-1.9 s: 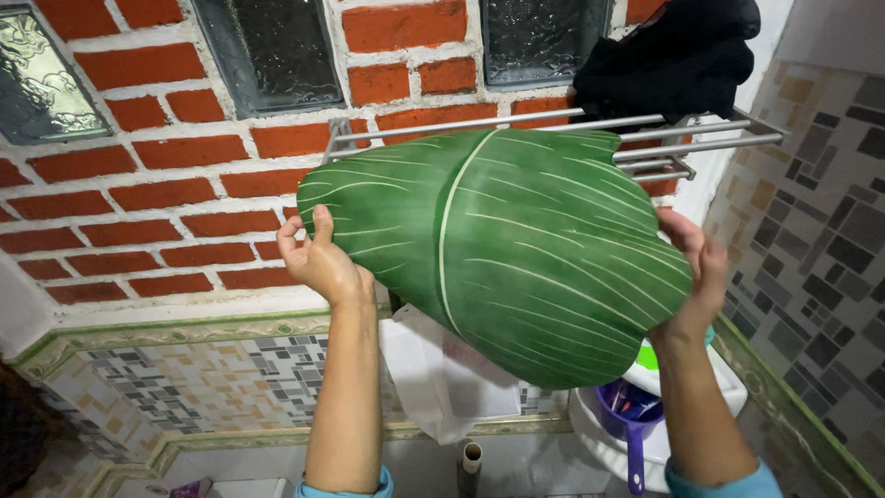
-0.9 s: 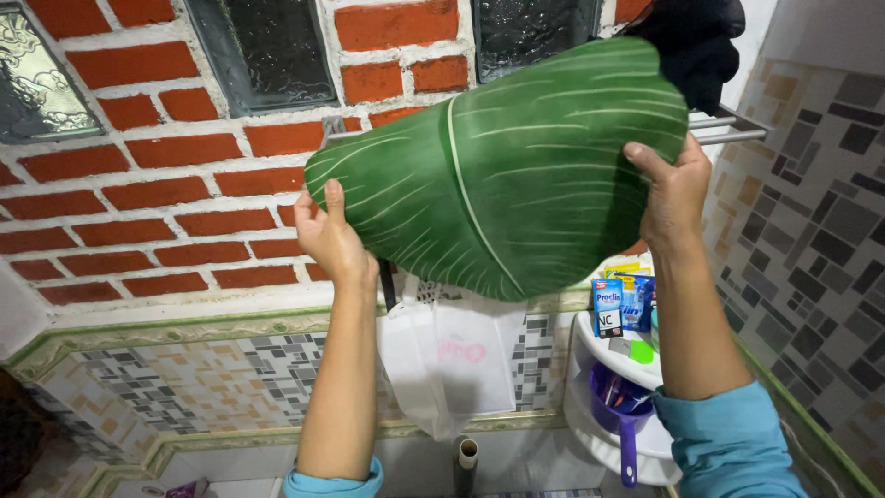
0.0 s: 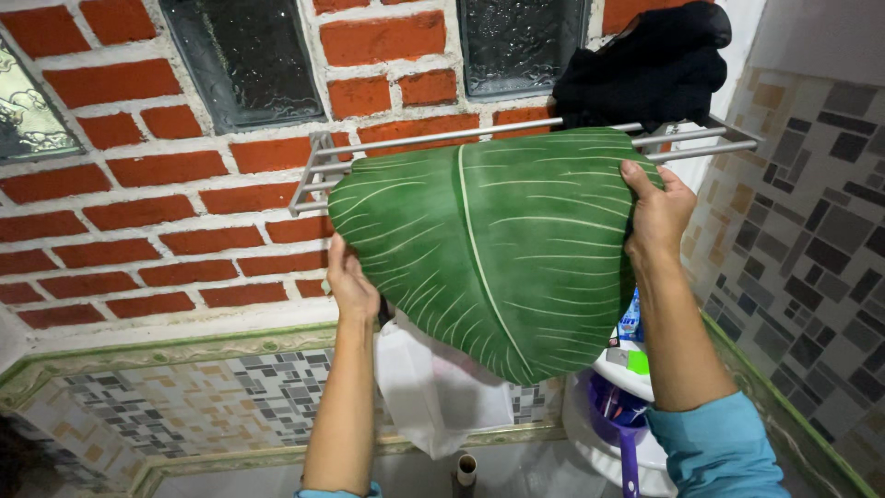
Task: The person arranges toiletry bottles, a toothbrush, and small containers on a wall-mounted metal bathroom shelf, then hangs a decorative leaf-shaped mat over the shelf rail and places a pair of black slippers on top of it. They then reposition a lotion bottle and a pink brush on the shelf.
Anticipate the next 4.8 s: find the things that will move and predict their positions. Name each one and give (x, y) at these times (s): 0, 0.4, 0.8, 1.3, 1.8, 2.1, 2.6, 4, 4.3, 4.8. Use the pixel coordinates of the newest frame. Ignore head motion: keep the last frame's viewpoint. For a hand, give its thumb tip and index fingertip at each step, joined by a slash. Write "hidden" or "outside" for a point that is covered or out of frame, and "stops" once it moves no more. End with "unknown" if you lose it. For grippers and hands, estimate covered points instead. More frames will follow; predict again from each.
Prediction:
green leaf-shaped mat: (495, 238) (488, 233) (482, 220) (475, 222) stops
left hand: (334, 241)/(348, 227) (392, 271)/(387, 256) (375, 258)/(358, 244) (363, 232)/(348, 218) (383, 249)/(379, 237) (377, 239)/(367, 228) (346, 206)/(373, 194) (368, 188)/(386, 179) (372, 201)/(390, 192) (391, 226)/(406, 218)
right hand: (626, 165)/(632, 161) (633, 154)/(648, 163) (611, 197)/(623, 180) (599, 186)/(607, 179) (596, 179)/(618, 172) (577, 223)/(585, 213) (591, 214)/(604, 206) (588, 215)/(599, 213) (584, 214)/(595, 210) (595, 201)/(606, 203)

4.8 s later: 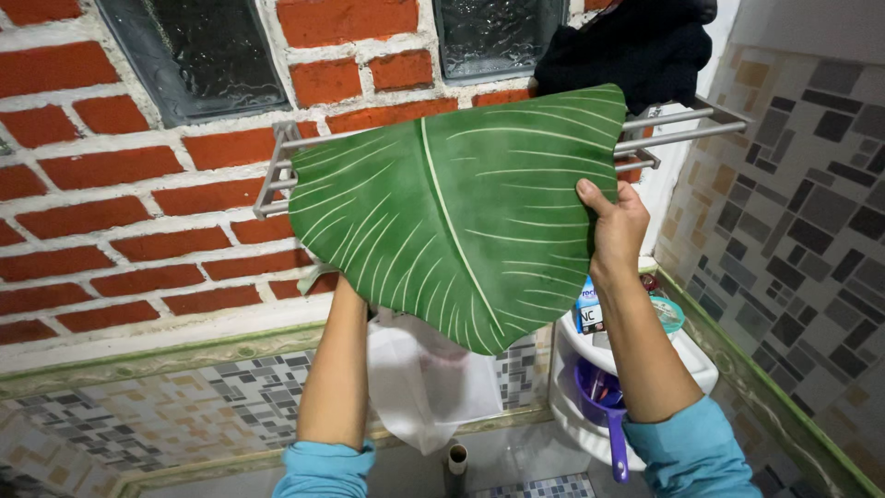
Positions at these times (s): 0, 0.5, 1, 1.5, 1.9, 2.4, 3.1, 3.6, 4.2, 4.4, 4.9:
green leaf-shaped mat: (456, 210) (462, 202) (462, 193) (454, 201) (456, 198) (463, 199) stops
left hand: (371, 215)/(387, 206) (390, 258)/(382, 240) (432, 287)/(425, 271) (414, 278)/(404, 261) (397, 274)/(393, 252) (329, 223)/(320, 202) (323, 224)/(336, 209) (311, 309)/(329, 299) (187, 465)/(202, 446) outside outside
right hand: (583, 185)/(593, 186) (594, 159)/(604, 161) (564, 213)/(570, 197) (550, 244)/(552, 228) (552, 244)/(554, 234) (617, 177)/(601, 163) (592, 193)/(575, 176) (590, 278)/(560, 271) (434, 345)/(429, 350) (368, 367)/(362, 374) (246, 408)/(242, 419)

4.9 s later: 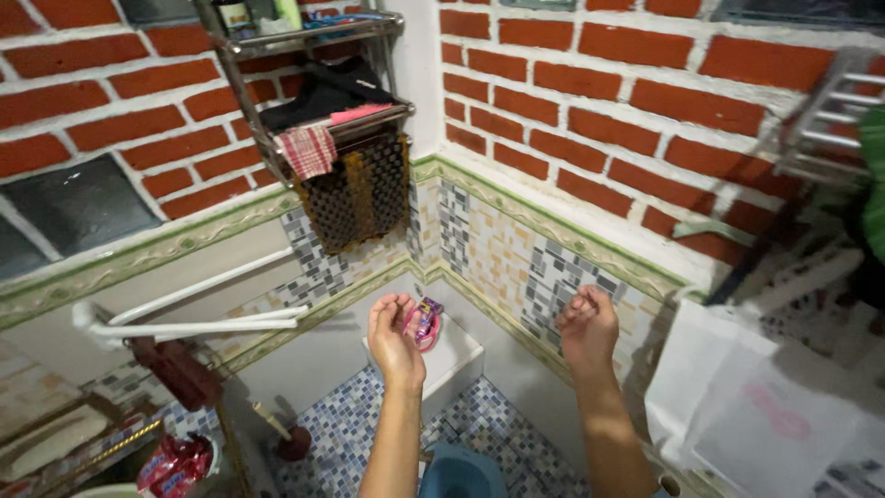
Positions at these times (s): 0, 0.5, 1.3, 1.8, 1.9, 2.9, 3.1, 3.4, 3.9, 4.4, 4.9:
left hand: (388, 306)/(391, 298) (378, 306)/(378, 298) (366, 266)/(367, 259) (343, 199)/(344, 195) (335, 185)/(338, 181) (305, 139)/(308, 135) (308, 126)/(310, 121) (314, 107)/(313, 103) (314, 106)/(308, 105) (312, 106)/(310, 106) (306, 101)/(320, 102)
right hand: (592, 290)/(585, 295) (546, 257)/(542, 264) (485, 231)/(481, 236) (426, 172)/(422, 177) (413, 159)/(410, 163) (382, 115)/(378, 117) (375, 107)/(372, 111) (374, 96)/(371, 113) (371, 88)/(369, 117) (375, 83)/(368, 103) (380, 80)/(371, 84)

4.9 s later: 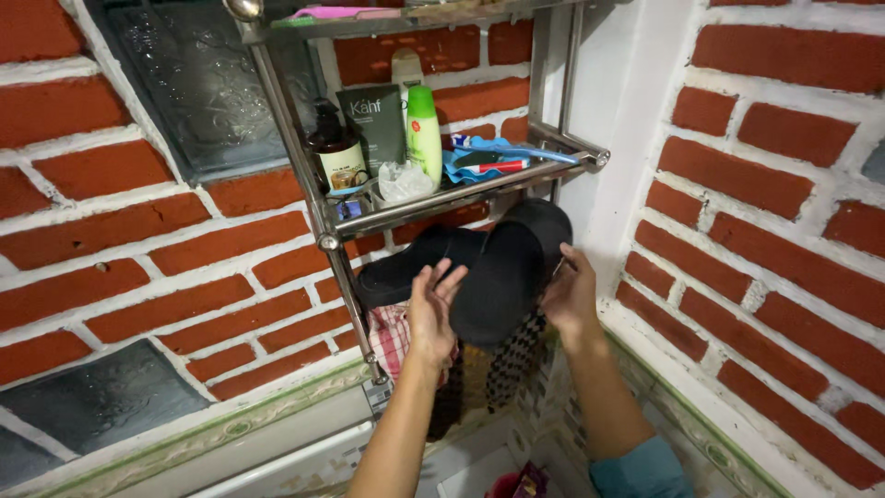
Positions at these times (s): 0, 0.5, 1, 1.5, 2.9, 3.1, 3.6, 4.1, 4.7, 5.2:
black slipper: (509, 271) (513, 290) (530, 288) (523, 284) (525, 286) (525, 285) (523, 281) (521, 289) (510, 300) (519, 299)
black slipper: (418, 266) (418, 266) (427, 258) (431, 261) (446, 272) (448, 273) (447, 277) (446, 284) (435, 289) (447, 293)
left hand: (429, 272)/(449, 263) (490, 302)/(471, 270) (446, 257)/(423, 239) (457, 269)/(440, 253) (429, 273)/(400, 287) (426, 273)/(405, 288) (433, 289)/(410, 283) (439, 316)/(411, 306) (433, 318)/(408, 313) (443, 328)/(413, 304)
right hand: (565, 246)/(541, 243) (553, 271)/(536, 264) (537, 303)/(540, 290) (527, 298)/(534, 286) (523, 297)/(532, 285) (524, 297)/(533, 285) (518, 298)/(535, 285) (519, 305)/(535, 288) (516, 316)/(524, 299) (531, 315)/(531, 300)

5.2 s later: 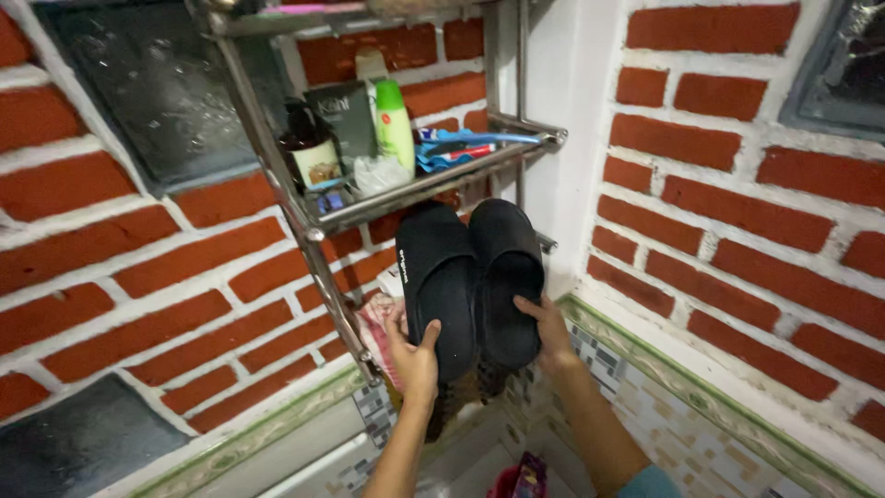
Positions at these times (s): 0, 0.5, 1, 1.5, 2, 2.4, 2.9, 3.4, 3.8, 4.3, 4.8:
black slipper: (506, 281) (634, 353) outside hidden hidden hidden hidden hidden hidden hidden hidden
black slipper: (437, 288) (553, 367) outside hidden hidden hidden hidden hidden hidden hidden hidden
left hand: (438, 320)/(406, 301) (530, 387)/(495, 352) outside/(692, 497) outside outside unknown
right hand: (517, 298)/(514, 286) (643, 380)/(630, 346) outside outside unknown

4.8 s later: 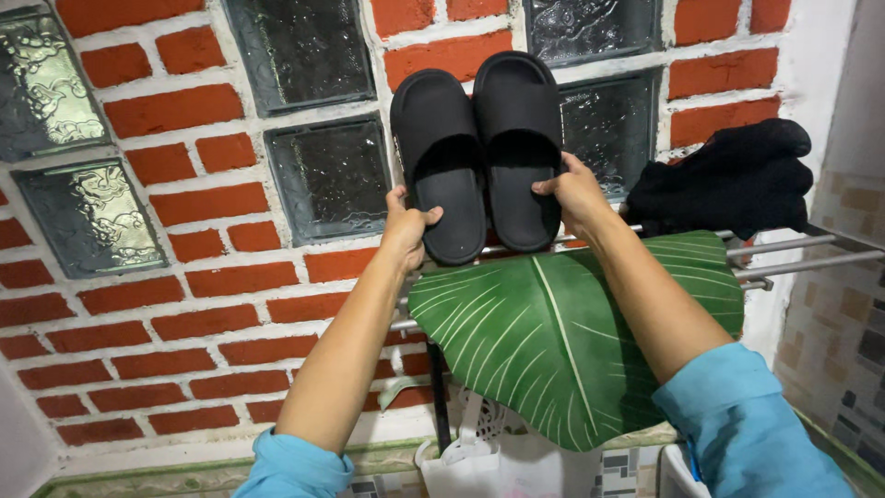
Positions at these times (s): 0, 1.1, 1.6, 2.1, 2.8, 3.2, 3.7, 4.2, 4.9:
black slipper: (519, 151) (515, 161) (516, 167) (510, 180) (510, 180) (510, 180) (510, 180) hidden hidden
black slipper: (438, 166) (437, 170) (438, 172) (439, 175) (430, 193) (430, 193) hidden hidden hidden
left hand: (438, 214)/(408, 186) (430, 212)/(405, 184) (437, 218)/(405, 189) (443, 228)/(408, 208) (420, 262)/(389, 232) (357, 360)/(337, 335) outside outside outside
right hand: (537, 188)/(539, 152) (540, 181)/(542, 165) (534, 193)/(546, 172) (558, 203)/(571, 172) (491, 240)/(499, 219) (420, 326)/(427, 310) (261, 466)/(264, 449) outside outside

